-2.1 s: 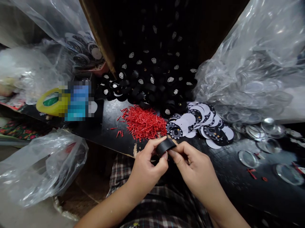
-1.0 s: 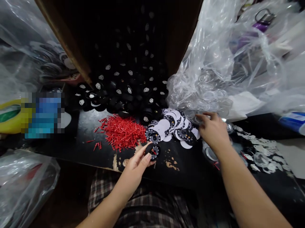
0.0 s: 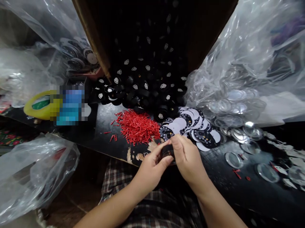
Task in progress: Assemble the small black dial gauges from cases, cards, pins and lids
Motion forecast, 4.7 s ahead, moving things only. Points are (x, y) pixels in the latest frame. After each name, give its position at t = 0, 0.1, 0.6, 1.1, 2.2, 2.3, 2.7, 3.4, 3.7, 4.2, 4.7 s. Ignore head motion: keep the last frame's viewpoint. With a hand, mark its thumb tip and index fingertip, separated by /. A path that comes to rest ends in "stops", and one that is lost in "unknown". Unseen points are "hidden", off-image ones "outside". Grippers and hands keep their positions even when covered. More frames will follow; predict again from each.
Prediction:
black round gauge case: hidden hidden hidden hidden (145, 145) (145, 145) (157, 144) (160, 147) (161, 148) (156, 158) (147, 150)
printed black dial card: hidden hidden hidden hidden (174, 139) (170, 141) (161, 146) (162, 148) (163, 149) (155, 149) (147, 149)
left hand: (173, 156)/(172, 140) (175, 158)/(174, 143) (104, 165)/(100, 152) (162, 118)/(162, 106) (145, 145)/(144, 139) (145, 144)/(146, 137) (153, 142)/(156, 135) (160, 146)/(162, 139) (162, 148)/(164, 139) (156, 164)/(160, 152) (145, 149)/(147, 142)
right hand: (174, 138)/(171, 148) (174, 138)/(171, 150) (161, 143)/(157, 150) (160, 147)/(159, 156) (172, 139)/(171, 135) (171, 141)/(168, 136) (167, 142)/(162, 138) (165, 142)/(168, 143) (164, 143)/(169, 144) (165, 159)/(161, 154) (158, 146)/(158, 149)

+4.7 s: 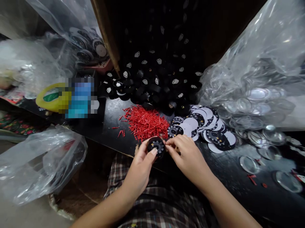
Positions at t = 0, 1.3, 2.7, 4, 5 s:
black round gauge case: (156, 148) (168, 147) (174, 143) (168, 154) hidden
printed black dial card: (156, 148) hidden (175, 144) hidden hidden
red pointer pin: (165, 142) hidden (176, 145) hidden hidden
clear round lid: hidden hidden (238, 109) (169, 158) hidden
left hand: (155, 147)/(156, 140) (167, 154)/(170, 140) (173, 146)/(173, 135) (170, 163)/(172, 145) (134, 93)/(134, 92)
right hand: (166, 145)/(167, 147) (174, 152)/(175, 161) (235, 108)/(234, 101) (178, 138)/(174, 150) (160, 153)/(162, 163)

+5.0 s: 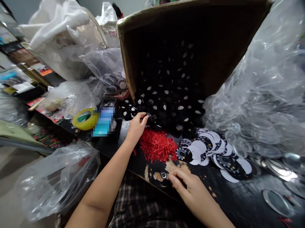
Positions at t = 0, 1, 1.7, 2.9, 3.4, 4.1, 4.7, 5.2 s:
black round gauge case: hidden (140, 123) (164, 164) (179, 164) (181, 167) (178, 174) (158, 162) (160, 156)
printed black dial card: hidden hidden (189, 152) (181, 164) (183, 169) (179, 175) (159, 162) (161, 155)
red pointer pin: hidden hidden hidden hidden hidden hidden (169, 158) (176, 164)
left hand: (147, 116)/(147, 115) (144, 128)/(144, 121) (160, 157)/(166, 158) (178, 165)/(178, 153) (180, 168)/(182, 158) (182, 179)/(183, 167) (159, 161)/(160, 155) (164, 158)/(162, 147)
right hand: (171, 174)/(173, 185) (176, 170)/(172, 162) (187, 153)/(186, 148) (184, 160)/(188, 165) (186, 164)/(192, 169) (184, 173)/(185, 171) (171, 159)/(172, 162) (179, 166)/(179, 171)

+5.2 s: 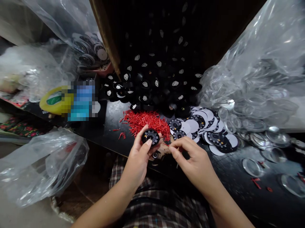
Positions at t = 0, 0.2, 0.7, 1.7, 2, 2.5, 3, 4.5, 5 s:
black round gauge case: (151, 138) (164, 141) (167, 144) (171, 143) (174, 141) (179, 148) (178, 151) hidden hidden
printed black dial card: (151, 137) (165, 140) hidden hidden hidden (180, 148) (178, 152) hidden hidden
red pointer pin: (167, 145) (167, 146) (169, 148) hidden hidden (179, 148) hidden hidden hidden
clear round lid: hidden hidden hidden hidden hidden (236, 122) (179, 151) hidden hidden
left hand: (155, 140)/(152, 129) (166, 144)/(166, 134) (170, 150)/(169, 139) (171, 149)/(171, 136) (175, 147)/(172, 135) (172, 144)/(180, 145) (180, 151)/(179, 139) (162, 158)/(161, 139) (153, 140)/(162, 140)
right hand: (171, 147)/(170, 152) (172, 147)/(170, 153) (174, 149)/(173, 155) (177, 148)/(174, 151) (182, 146)/(181, 150) (237, 125)/(233, 117) (188, 146)/(181, 142) (166, 148)/(165, 149) (179, 139)/(179, 137)

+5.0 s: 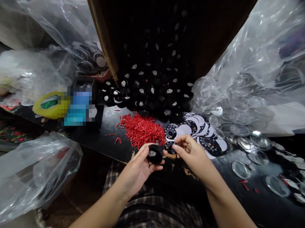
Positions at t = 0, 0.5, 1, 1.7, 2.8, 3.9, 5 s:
black round gauge case: (155, 154) (161, 149) (161, 164) (150, 154) (159, 147) (162, 151) (160, 147)
printed black dial card: (171, 147) (162, 150) (163, 165) (150, 153) (159, 145) hidden hidden
red pointer pin: hidden hidden hidden (162, 145) (160, 151) (163, 155) hidden
left hand: (148, 145)/(156, 145) (160, 149)/(162, 140) (165, 167)/(166, 156) (151, 154)/(151, 146) (159, 148)/(158, 138) (164, 157)/(164, 146) (164, 156)/(164, 141)
right hand: (173, 144)/(173, 142) (167, 145)/(168, 145) (167, 161)/(166, 158) (165, 142)/(167, 145) (165, 152)/(164, 156) (169, 156)/(169, 164) unknown

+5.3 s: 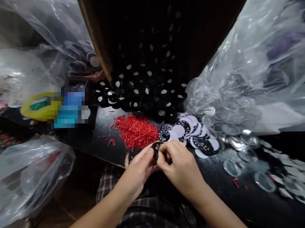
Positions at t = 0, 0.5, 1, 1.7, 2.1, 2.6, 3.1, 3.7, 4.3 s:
black round gauge case: (158, 151) (163, 153) (161, 153) (147, 162) (140, 159) hidden hidden hidden hidden
black round gauge case: hidden hidden hidden hidden hidden hidden (139, 127) (141, 153) (151, 146)
printed black dial card: (158, 150) (164, 154) (161, 153) hidden hidden hidden hidden hidden hidden
printed black dial card: hidden hidden hidden hidden hidden hidden hidden (163, 134) (153, 145)
clear round lid: hidden (204, 119) (161, 151) (148, 165) (141, 163) hidden hidden hidden hidden
left hand: (152, 148)/(158, 142) (158, 151)/(161, 143) (159, 147)/(164, 145) (153, 167)/(154, 150) (141, 170)/(143, 150) (119, 129)/(121, 116) (139, 128)/(136, 112) (137, 147)/(145, 147) (149, 145)/(153, 137)
right hand: (160, 150)/(158, 155) (200, 119)/(204, 115) (171, 151)/(164, 140) (152, 145)/(152, 159) (143, 144)/(145, 159) (142, 153)/(141, 163) (151, 154)/(148, 139) (164, 137)/(164, 136) (158, 142)/(159, 140)

